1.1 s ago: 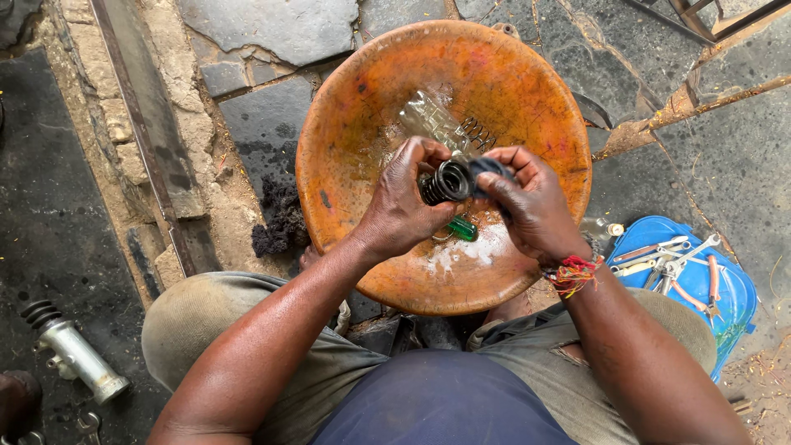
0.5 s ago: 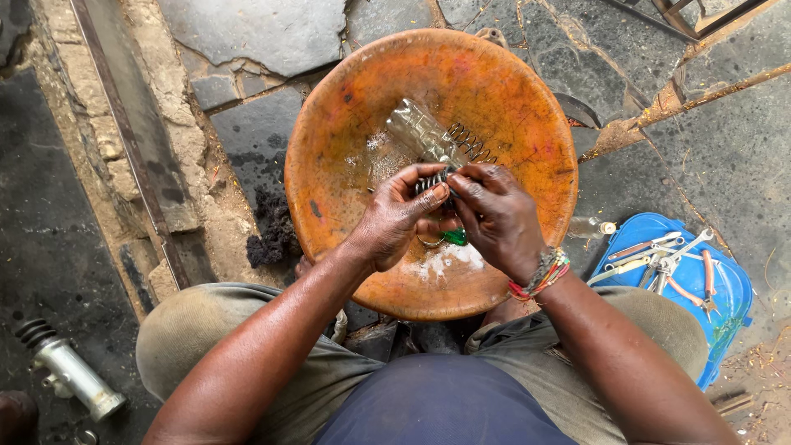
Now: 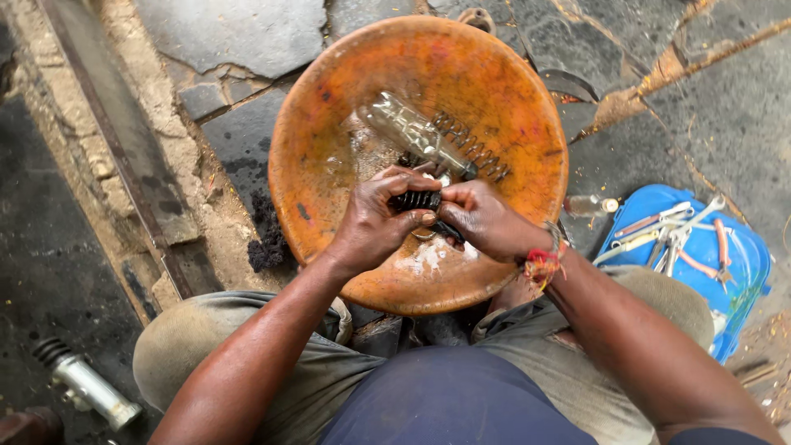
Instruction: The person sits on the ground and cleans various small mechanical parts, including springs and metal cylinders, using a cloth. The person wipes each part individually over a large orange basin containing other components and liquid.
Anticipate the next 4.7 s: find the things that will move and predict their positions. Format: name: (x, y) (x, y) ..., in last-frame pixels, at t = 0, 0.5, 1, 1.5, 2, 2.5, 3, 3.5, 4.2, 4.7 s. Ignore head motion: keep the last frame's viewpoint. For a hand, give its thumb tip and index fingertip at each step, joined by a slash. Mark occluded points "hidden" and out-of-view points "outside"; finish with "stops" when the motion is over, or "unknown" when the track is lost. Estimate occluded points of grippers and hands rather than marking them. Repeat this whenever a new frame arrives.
black ribbed rubber boot: (418, 199) (387, 182) (404, 204) (427, 208) (398, 182) (410, 205) (405, 184) (415, 222) (417, 215) (418, 197)
dark blue cloth: (450, 227) (465, 176) (462, 196) (458, 219) (464, 182) (458, 184) (452, 185) hidden hidden (443, 209)
left hand: (431, 218)/(435, 189) (375, 141)/(394, 159) (402, 163)/(406, 186) (419, 184)/(429, 176) (374, 141)/(405, 165) (399, 158)/(408, 185) (389, 140)/(406, 164) (425, 182)/(415, 206) (409, 164)/(417, 191) (405, 151)/(417, 173)
right hand: (432, 208)/(430, 222) (446, 192)/(444, 168) (414, 226)/(415, 211) (458, 199)/(441, 205) (458, 195)/(448, 164) (428, 226)/(414, 198) (451, 198)/(439, 174) (421, 245)/(424, 242) (422, 237)/(428, 236) (426, 223)/(423, 216)

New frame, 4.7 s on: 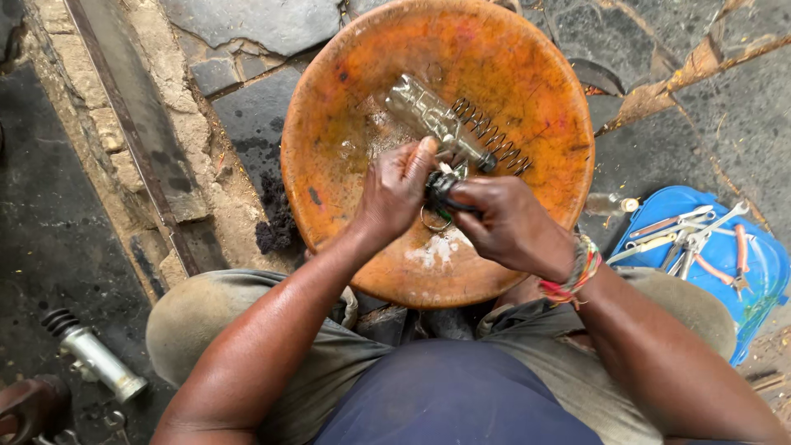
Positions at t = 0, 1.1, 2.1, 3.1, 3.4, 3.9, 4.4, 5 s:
black ribbed rubber boot: (440, 189) (413, 153) (411, 176) (417, 168) (436, 196) (477, 171) (478, 163) (475, 176)
dark blue cloth: (463, 204) (477, 192) (467, 202) stops
left hand: (431, 141)/(440, 165) (416, 169)/(415, 127) (418, 185)/(413, 151) (404, 179)/(413, 140) (437, 208)/(430, 153) (403, 141)/(376, 112) (441, 184)/(431, 142) (462, 207)/(461, 163)
right hand: (447, 216)/(444, 210) (485, 202)/(483, 161) (523, 208)/(524, 184) (460, 214)/(463, 179) (435, 214)/(433, 173) (455, 199)/(477, 161) (457, 184)/(470, 153) (480, 198)/(487, 158)

